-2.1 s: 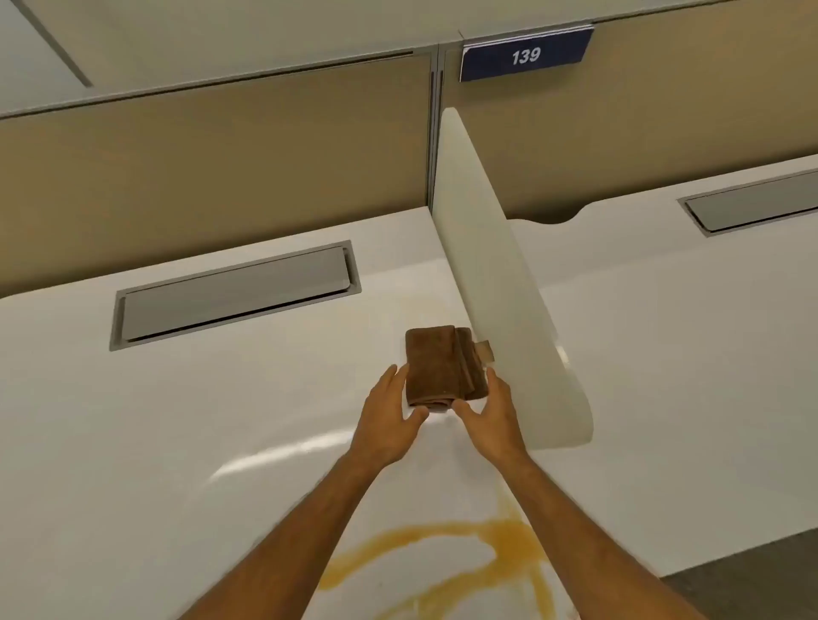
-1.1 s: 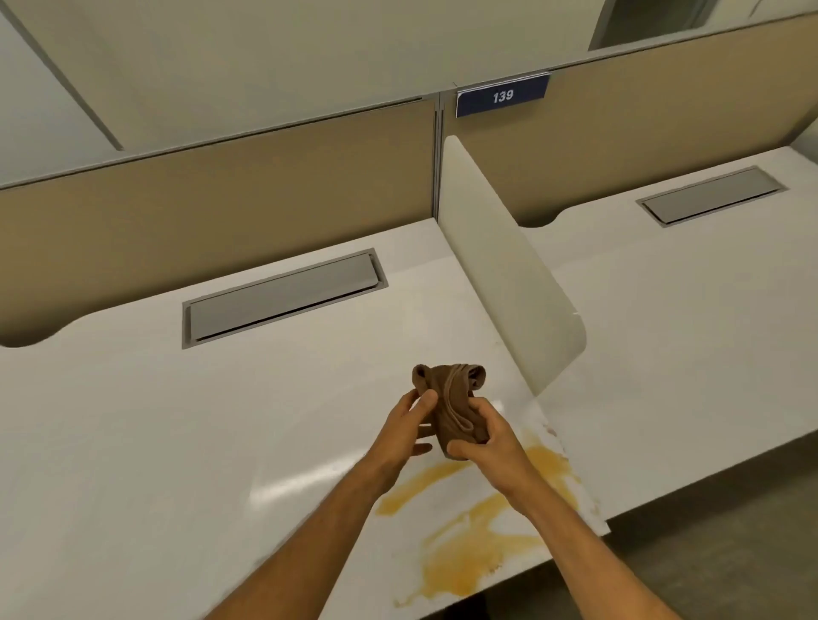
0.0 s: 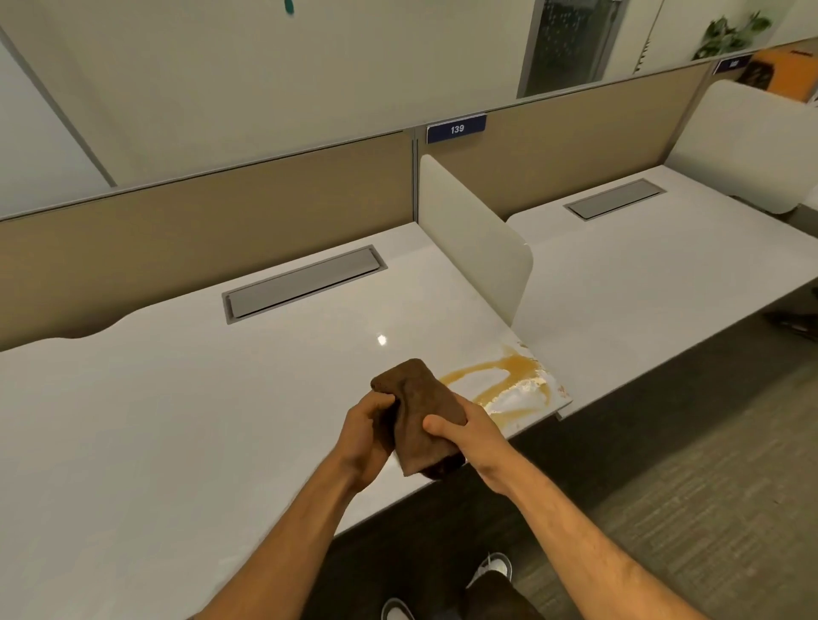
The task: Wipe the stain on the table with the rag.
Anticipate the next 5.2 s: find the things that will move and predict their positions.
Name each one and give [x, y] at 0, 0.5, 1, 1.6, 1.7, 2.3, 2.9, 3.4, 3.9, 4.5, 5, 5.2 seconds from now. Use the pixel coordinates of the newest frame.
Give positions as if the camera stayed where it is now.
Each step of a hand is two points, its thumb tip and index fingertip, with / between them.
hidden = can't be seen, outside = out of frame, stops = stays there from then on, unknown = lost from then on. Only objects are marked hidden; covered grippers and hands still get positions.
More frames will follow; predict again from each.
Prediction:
brown rag: [419, 415] [425, 425] [417, 449] [424, 480] [441, 482] [436, 431] [407, 411] [379, 441] [403, 388] [363, 469] [438, 396] [457, 362]
left hand: [393, 399]/[409, 390] [401, 406]/[379, 366] [408, 411]/[406, 411] [398, 440]/[407, 462] [398, 454]/[402, 467] [361, 434]/[346, 410] [349, 437]/[343, 416] [342, 430]/[337, 415] [345, 434]/[343, 416] [335, 426]/[330, 416] [385, 401]/[378, 381] [395, 400]/[387, 376]
right hand: [420, 419]/[422, 397] [427, 430]/[432, 403] [416, 462]/[439, 393] [442, 495]/[419, 447] [452, 495]/[434, 454] [436, 450]/[447, 410] [410, 436]/[414, 397] [400, 457]/[380, 418] [402, 404]/[406, 371] [360, 497]/[352, 463] [441, 399]/[440, 375] [451, 370]/[457, 349]

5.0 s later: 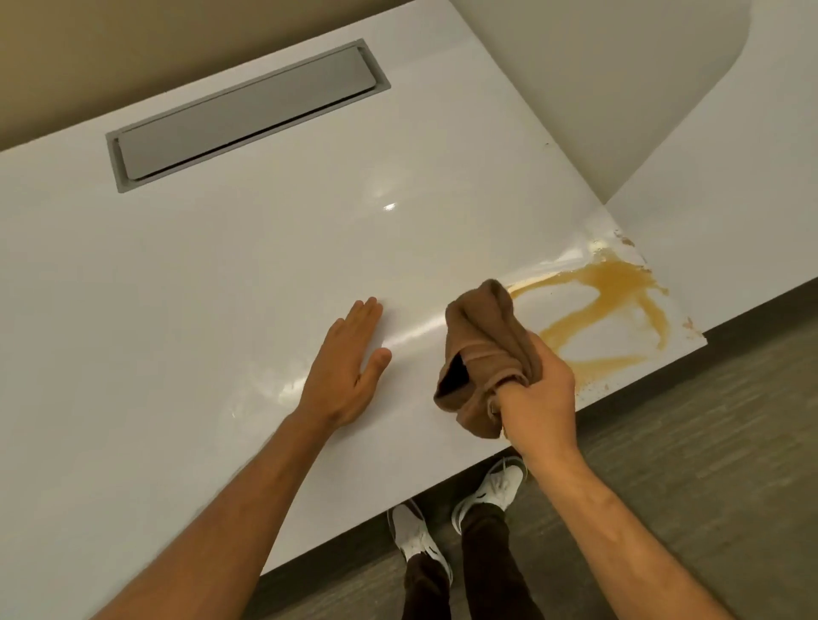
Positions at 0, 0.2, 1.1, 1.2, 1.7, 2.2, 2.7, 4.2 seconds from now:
brown rag: [484, 357] [516, 281] [422, 349] [416, 388] [448, 420] [492, 378] [401, 442] [536, 360]
left hand: [384, 345]/[373, 304] [401, 339]/[388, 294] [398, 331]/[381, 286] [400, 339]/[381, 288] [421, 360]/[396, 294] [422, 361]/[397, 292] [413, 357]/[394, 294] [409, 351]/[396, 292]
right hand: [486, 358]/[490, 319] [505, 294]/[519, 254] [416, 365]/[427, 326] [409, 404]/[420, 364] [443, 424]/[462, 396] [464, 407]/[512, 365] [384, 478]/[406, 424] [496, 377]/[567, 349]

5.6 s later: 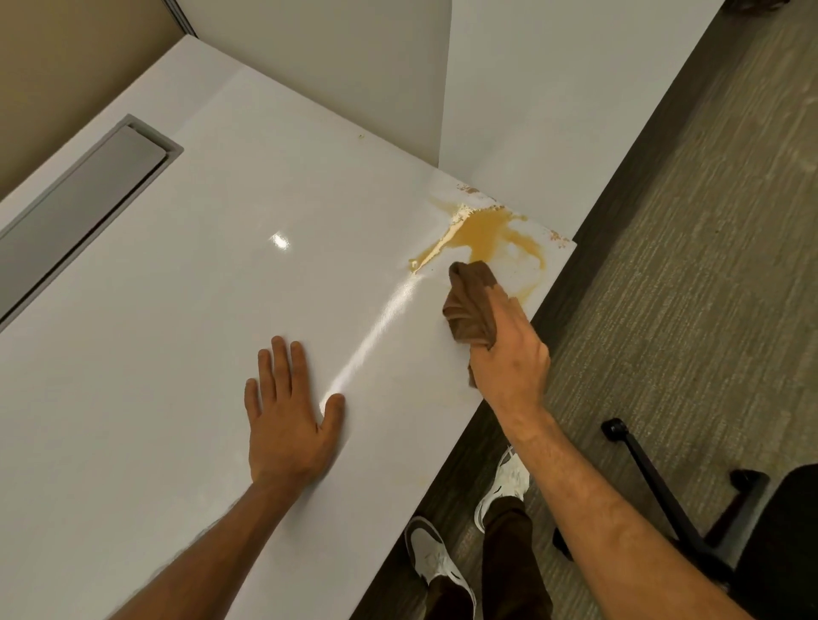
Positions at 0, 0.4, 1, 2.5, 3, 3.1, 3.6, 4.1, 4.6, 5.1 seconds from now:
brown rag: [470, 308] [471, 273] [371, 256] [370, 249] [322, 148] [290, 174] [313, 301] [421, 367] [467, 339] [347, 535]
right hand: [469, 337]/[486, 292] [460, 289]/[477, 255] [376, 279]/[367, 243] [375, 250]/[349, 225] [321, 180]/[314, 133] [305, 197]/[284, 154] [337, 315]/[310, 295] [418, 401]/[421, 353] [468, 354]/[464, 319] [350, 581]/[341, 525]

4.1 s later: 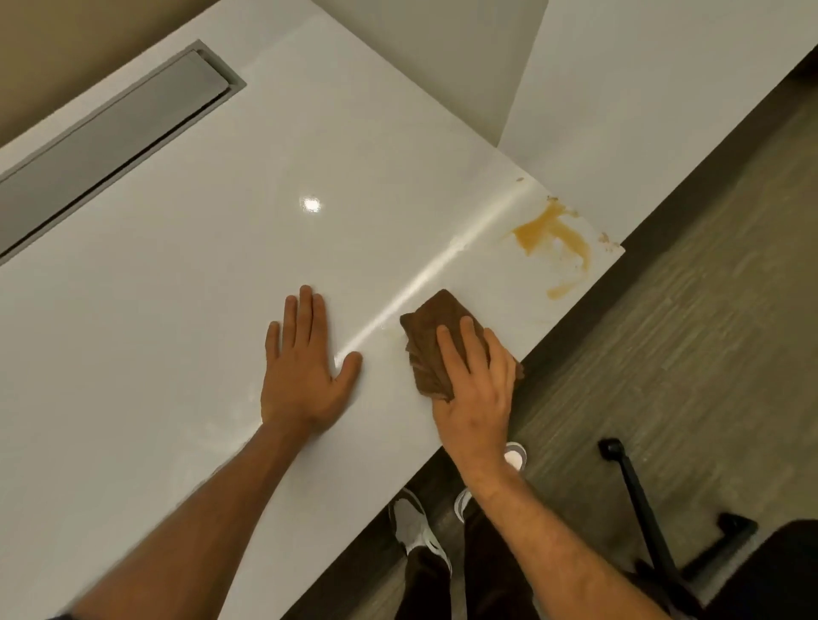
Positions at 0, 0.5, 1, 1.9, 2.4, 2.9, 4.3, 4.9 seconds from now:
brown rag: [445, 344] [500, 322] [345, 489] [503, 301] [523, 239] [460, 260] [502, 321] [620, 234]
right hand: [435, 376]/[448, 330] [498, 338]/[502, 302] [340, 532]/[341, 478] [513, 328]/[513, 285] [503, 269]/[540, 221] [472, 280]/[456, 249] [492, 345]/[504, 315] [610, 245]/[638, 198]

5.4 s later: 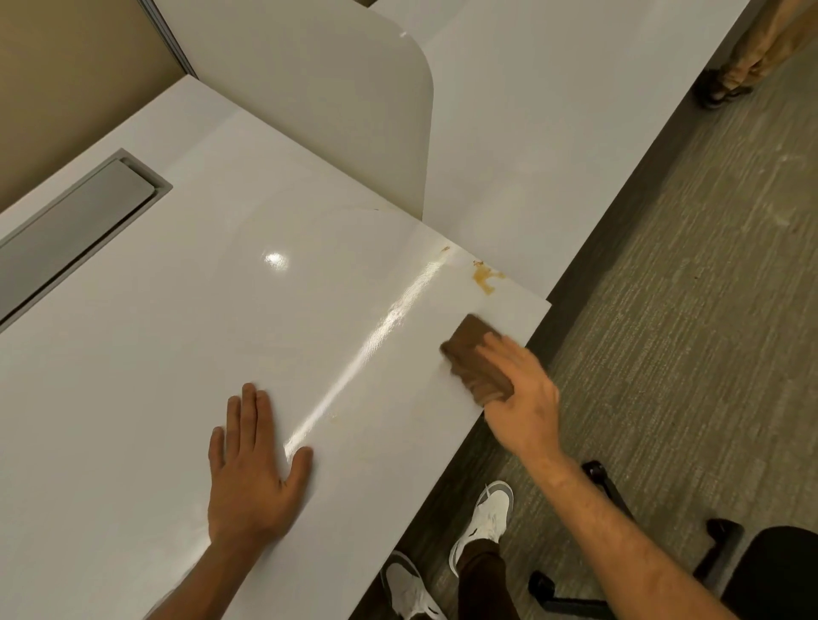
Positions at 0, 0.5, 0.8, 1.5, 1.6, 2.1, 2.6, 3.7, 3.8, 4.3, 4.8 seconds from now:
brown rag: [477, 359] [497, 282] [466, 269] [364, 447] [360, 484] [464, 303] [398, 249] [344, 527] [342, 545] [489, 289] [404, 356]
left hand: [298, 447]/[256, 394] [299, 449]/[257, 394] [299, 447]/[256, 393] [289, 443]/[256, 394] [285, 442]/[256, 395] [288, 444]/[255, 394] [291, 445]/[257, 394] [275, 448]/[255, 397] stops
right hand: [484, 386]/[481, 345] [496, 295]/[507, 255] [475, 281]/[478, 242] [364, 480]/[350, 436] [358, 516]/[343, 475] [456, 316]/[473, 279] [401, 268]/[402, 222] [339, 552]/[323, 526] [337, 556]/[323, 529] [486, 309]/[492, 265] [411, 372]/[398, 341]

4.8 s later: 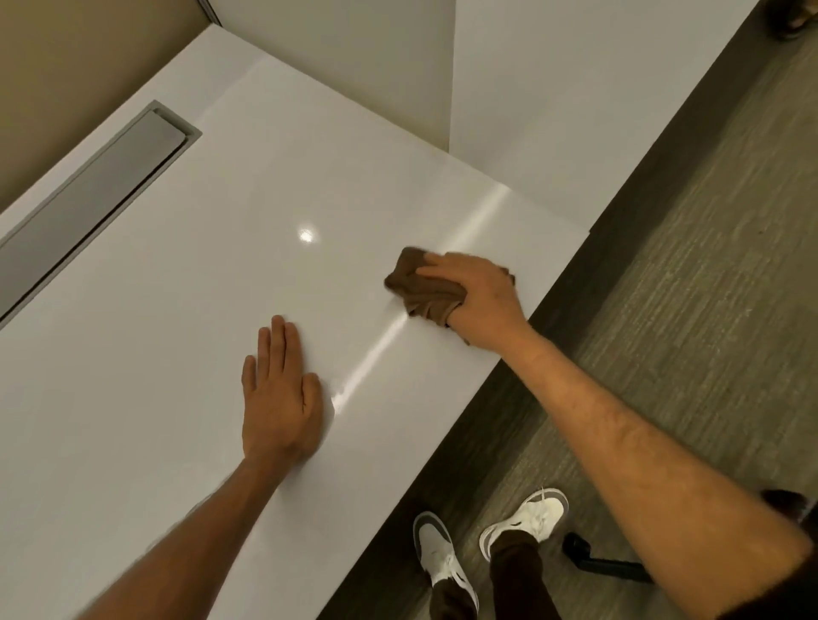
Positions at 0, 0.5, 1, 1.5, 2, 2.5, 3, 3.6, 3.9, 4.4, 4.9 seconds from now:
brown rag: [429, 286] [423, 453] [478, 490] [466, 432] [517, 378] [476, 414] [530, 348] [512, 357] [532, 333] [571, 273] [484, 400]
left hand: [304, 376]/[283, 326] [312, 376]/[296, 327] [449, 376]/[459, 329] [477, 355]/[487, 309] stops
right hand: [437, 302]/[424, 270] [424, 474]/[423, 438] [475, 490]/[499, 453] [447, 435]/[498, 401] [503, 387]/[547, 357] [456, 422]/[505, 388] [519, 358]/[552, 325] [500, 368]/[540, 331] [528, 341]/[557, 306] [559, 290]/[594, 254] [456, 423]/[509, 378]

